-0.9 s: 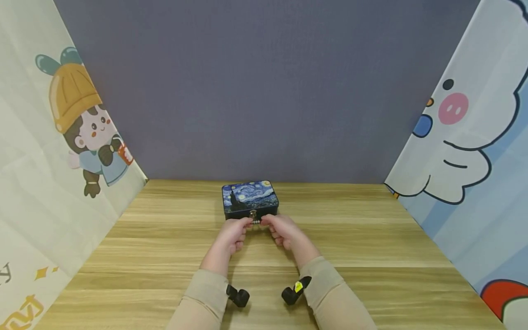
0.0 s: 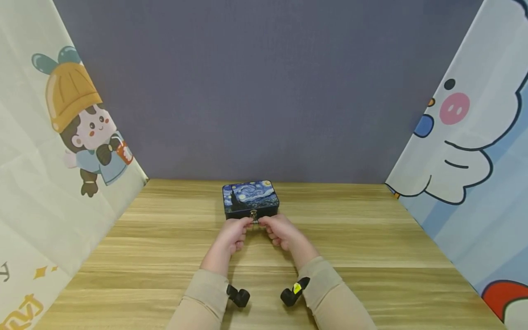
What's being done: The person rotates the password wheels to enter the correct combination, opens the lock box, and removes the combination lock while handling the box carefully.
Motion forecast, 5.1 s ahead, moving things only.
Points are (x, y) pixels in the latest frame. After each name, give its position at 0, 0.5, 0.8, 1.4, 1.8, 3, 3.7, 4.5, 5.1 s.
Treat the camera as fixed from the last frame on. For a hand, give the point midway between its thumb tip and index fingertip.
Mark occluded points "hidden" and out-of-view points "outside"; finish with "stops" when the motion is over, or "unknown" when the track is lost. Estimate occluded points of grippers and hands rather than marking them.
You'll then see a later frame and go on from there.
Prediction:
right hand: (261, 226) (262, 226) (262, 227) (263, 227) (262, 227) (264, 221) (272, 218) (260, 227) (259, 229)

